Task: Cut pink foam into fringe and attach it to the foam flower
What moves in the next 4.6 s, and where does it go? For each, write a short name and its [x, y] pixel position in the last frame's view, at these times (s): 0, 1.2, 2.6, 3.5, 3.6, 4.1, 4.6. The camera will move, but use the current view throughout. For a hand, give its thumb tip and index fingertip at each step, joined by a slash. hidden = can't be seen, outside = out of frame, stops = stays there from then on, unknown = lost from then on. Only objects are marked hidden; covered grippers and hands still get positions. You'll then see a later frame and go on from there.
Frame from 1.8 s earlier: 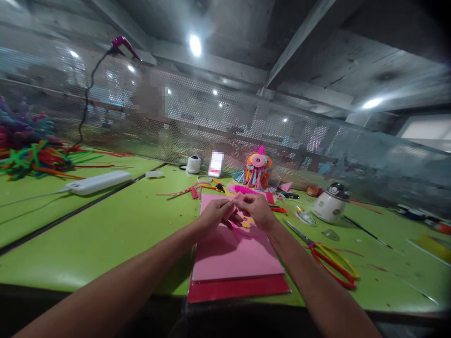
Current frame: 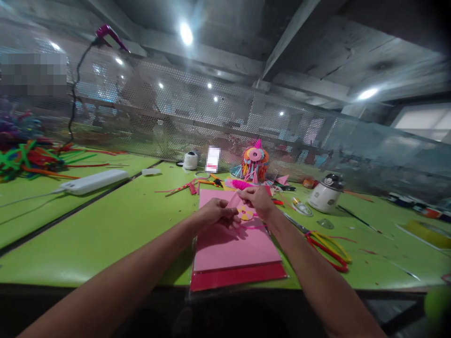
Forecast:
left hand: [240, 211]/[237, 214] [228, 201]/[228, 204] [238, 201]/[243, 208] [237, 203]/[237, 209] [236, 203]/[237, 210] [238, 199]/[237, 208] [238, 200]/[237, 209]
right hand: [237, 192]/[242, 201] [245, 201]/[236, 187] [240, 197]/[242, 198] [239, 196]/[238, 190] [239, 196]/[238, 191] [238, 195]/[236, 188] [235, 197]/[239, 201]

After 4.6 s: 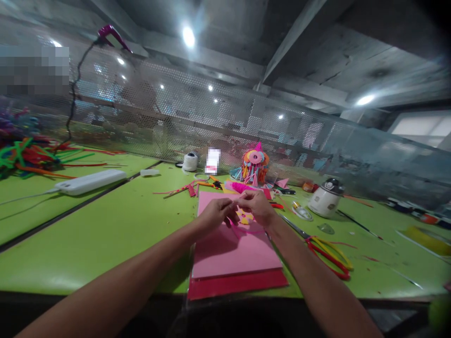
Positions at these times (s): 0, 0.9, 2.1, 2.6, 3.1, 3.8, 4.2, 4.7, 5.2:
left hand: [239, 203]/[237, 212] [235, 206]/[232, 213] [237, 208]/[236, 211] [230, 203]/[231, 206] [234, 208]/[235, 206] [233, 208]/[231, 211] [231, 205]/[236, 205] [233, 201]/[231, 206] [229, 201]/[233, 197]
right hand: [235, 201]/[239, 205] [242, 191]/[244, 201] [241, 191]/[240, 204] [245, 196]/[237, 198] [245, 199]/[238, 196] [242, 196]/[244, 200] [244, 192]/[246, 197] [240, 196]/[239, 198] [240, 197]/[242, 201]

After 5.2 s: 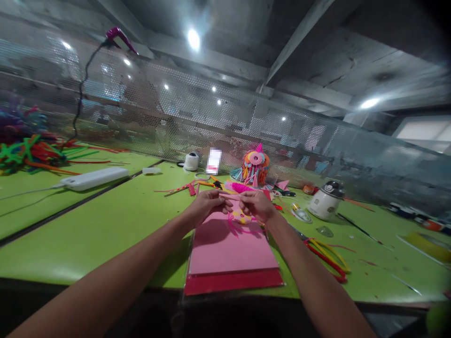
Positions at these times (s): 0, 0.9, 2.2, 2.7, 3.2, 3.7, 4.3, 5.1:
small pink foam strip: [230, 197] [229, 199] [225, 199] [226, 202] [225, 194] [226, 193] [230, 197] [229, 207]
left hand: [228, 200]/[232, 197] [229, 197]/[228, 199] [227, 194]/[229, 199] [225, 191]/[222, 195] [224, 196]/[224, 197] [223, 200]/[229, 186] [224, 195]/[224, 189] [229, 209]/[223, 213]
right hand: [239, 197]/[241, 201] [229, 200]/[227, 205] [228, 198]/[225, 208] [229, 200]/[225, 208] [230, 199]/[224, 195] [239, 198]/[229, 189] [238, 199]/[233, 188] [234, 202]/[229, 194]

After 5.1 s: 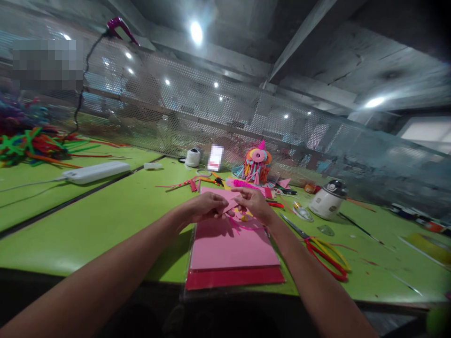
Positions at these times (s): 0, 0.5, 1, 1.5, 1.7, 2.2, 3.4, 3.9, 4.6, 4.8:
small pink foam strip: [230, 204] [232, 206] [229, 205] [233, 204] [233, 204] [234, 201] [236, 196] stops
left hand: [231, 205]/[225, 209] [235, 208]/[228, 213] [228, 205]/[224, 208] [236, 209]/[238, 212] [238, 207]/[239, 212] [239, 204]/[235, 211] [238, 198]/[234, 207] stops
right hand: [235, 199]/[231, 191] [236, 199]/[231, 191] [240, 209]/[233, 202] [241, 203]/[239, 205] [238, 201]/[237, 203] [237, 200]/[237, 201] [235, 194]/[240, 200] stops

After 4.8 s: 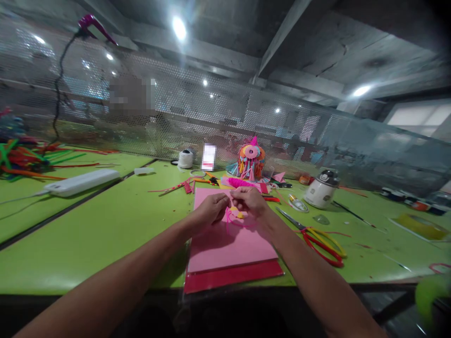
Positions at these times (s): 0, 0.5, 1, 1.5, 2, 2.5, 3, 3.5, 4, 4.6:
small pink foam strip: [229, 194] [227, 196] [222, 193] [219, 196] [220, 195] [218, 194] stops
left hand: [230, 198]/[229, 207] [227, 198]/[225, 209] [219, 187]/[211, 194] [218, 188]/[218, 190] [220, 189]/[221, 193] [220, 189]/[219, 196] [219, 190]/[221, 193] [218, 190]/[220, 193] [217, 189]/[216, 191] [216, 189]/[215, 192]
right hand: [231, 191]/[235, 200] [233, 194]/[234, 201] [229, 195]/[227, 201] [219, 201]/[219, 205] [221, 195]/[223, 204] [218, 198]/[219, 206] [218, 197]/[220, 208] [219, 200]/[220, 208] stops

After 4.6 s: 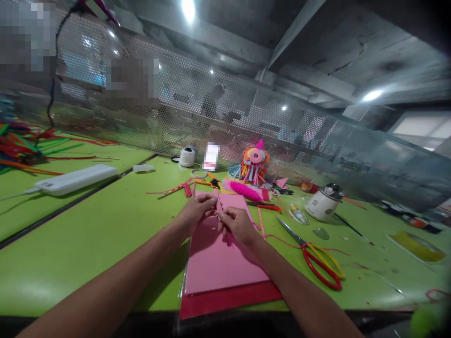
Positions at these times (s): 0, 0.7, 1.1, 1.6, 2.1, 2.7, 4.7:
small pink foam strip: [218, 203] [217, 200] [217, 200] [218, 198] [220, 197] [217, 197] [215, 193]
scissors with red and yellow handles: [310, 252] [310, 252] [310, 252] [310, 252] [310, 252] [310, 252] [354, 293]
right hand: [219, 214]/[220, 223] [221, 212]/[220, 219] [220, 211]/[220, 218] [221, 210]/[221, 217] [224, 208]/[224, 215] [221, 209]/[220, 216] [365, 290]/[333, 299]

